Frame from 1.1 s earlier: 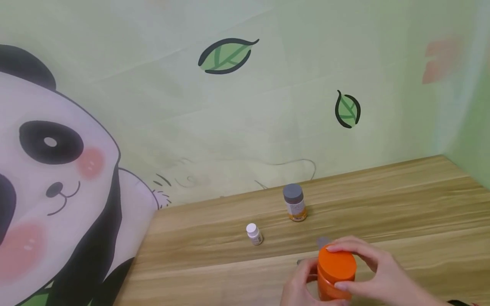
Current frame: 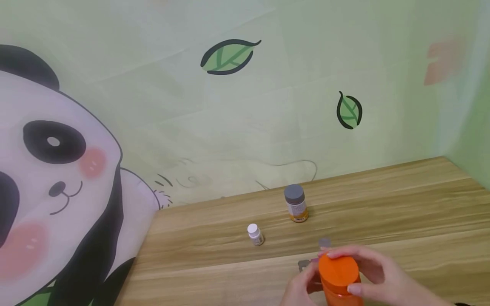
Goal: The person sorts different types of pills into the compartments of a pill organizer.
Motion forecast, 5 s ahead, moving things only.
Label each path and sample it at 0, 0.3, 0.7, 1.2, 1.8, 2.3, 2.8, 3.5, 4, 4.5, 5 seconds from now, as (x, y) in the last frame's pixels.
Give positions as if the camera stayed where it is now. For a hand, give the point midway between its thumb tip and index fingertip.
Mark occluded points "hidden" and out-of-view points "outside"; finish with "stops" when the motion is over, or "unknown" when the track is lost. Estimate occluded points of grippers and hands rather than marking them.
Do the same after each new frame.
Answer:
orange pill bottle: (341, 291) (340, 292) (335, 286) (337, 291) (343, 301) (332, 286) (327, 280) (340, 297) (332, 288) (326, 275) (340, 301)
orange bottle cap: (338, 269) (339, 271) (336, 264) (337, 271) (343, 289) (332, 263) (326, 258) (341, 278) (333, 266) (327, 257) (341, 287)
left hand: (326, 275) (325, 276) (327, 272) (324, 275) (326, 281) (324, 270) (322, 267) (324, 279) (324, 270) (320, 260) (324, 279)
right hand: (328, 258) (329, 260) (321, 251) (321, 255) (325, 269) (326, 254) (332, 248) (326, 262) (325, 253) (319, 249) (318, 271)

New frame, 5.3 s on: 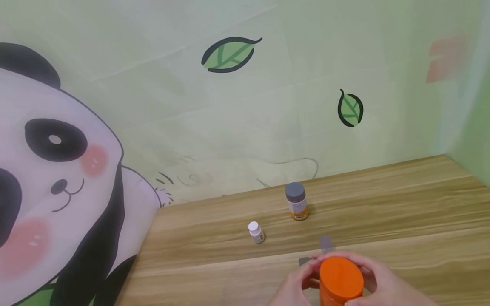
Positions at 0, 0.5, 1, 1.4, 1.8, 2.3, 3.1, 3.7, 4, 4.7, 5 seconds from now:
orange pill bottle: (339, 295) (339, 293) (340, 274) (359, 218) (361, 207) stops
orange bottle cap: (341, 277) (341, 274) (343, 254) (361, 201) (362, 192) stops
left hand: (322, 275) (324, 273) (325, 267) (312, 282) (313, 289) (313, 291) (309, 266) (309, 270) stops
right hand: (323, 263) (323, 262) (325, 245) (343, 198) (345, 189) (347, 188) (338, 222) (322, 226) (321, 231) (324, 272) (324, 273)

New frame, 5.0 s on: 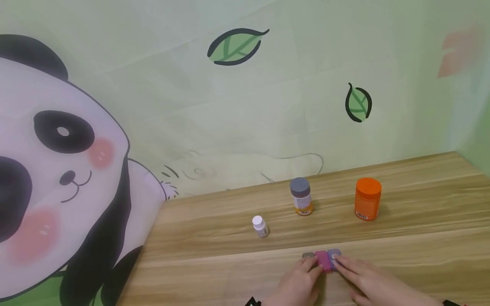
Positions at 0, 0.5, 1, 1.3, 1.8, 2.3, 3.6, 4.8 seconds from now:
left hand: (311, 268) (307, 266) (303, 267) (303, 267) (303, 269) (303, 269) (303, 267) (299, 271)
right hand: (328, 269) (329, 269) (318, 255) (312, 253) (309, 253) (309, 241) (308, 225) (292, 191)

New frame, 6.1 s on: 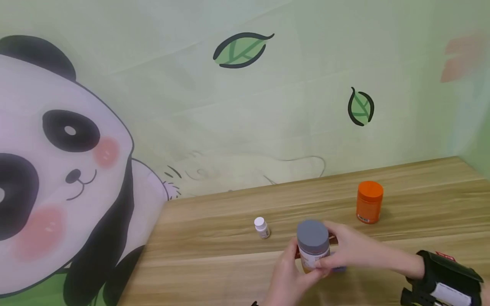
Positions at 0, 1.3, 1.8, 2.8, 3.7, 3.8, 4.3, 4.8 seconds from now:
gray pill bottle with white and orange label: (314, 256) (289, 267) (288, 269) (311, 277) outside outside (325, 304) (328, 303)
gray bottle cap with orange inside: (312, 235) (286, 249) (285, 251) (314, 259) (339, 298) (340, 300) (343, 300) (347, 298)
left hand: (310, 244) (288, 257) (288, 260) (308, 267) (321, 292) (322, 294) (324, 292) (324, 290)
right hand: (304, 239) (332, 268) (332, 268) (317, 248) (323, 292) (324, 291) (323, 291) (328, 291)

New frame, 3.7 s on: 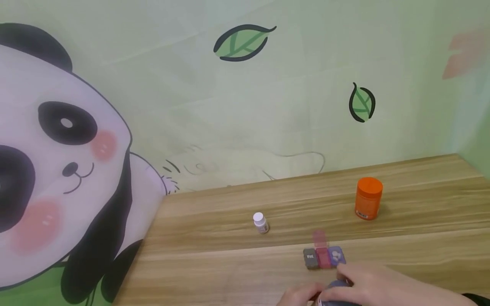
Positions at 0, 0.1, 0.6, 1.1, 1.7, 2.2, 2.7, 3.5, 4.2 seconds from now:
gray bottle cap with orange inside: (338, 293) (339, 295) (342, 295) (346, 293) (347, 295) (345, 292) (349, 294) (357, 285) (385, 239)
right hand: (322, 287) (323, 286) (322, 286) (327, 286) (324, 288) (325, 285) (327, 285) (334, 285) (367, 233)

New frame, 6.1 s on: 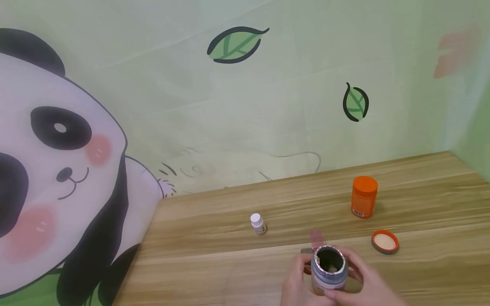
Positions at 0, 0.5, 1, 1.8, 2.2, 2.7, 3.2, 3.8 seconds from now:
gray pill bottle with white and orange label: (328, 274) (333, 278) (336, 292) (350, 265) (350, 244) (347, 244) (346, 247) (344, 246)
left hand: (320, 265) (325, 268) (323, 280) (308, 259) (307, 266) stops
right hand: (319, 260) (320, 263) (326, 276) (334, 254) (333, 240) stops

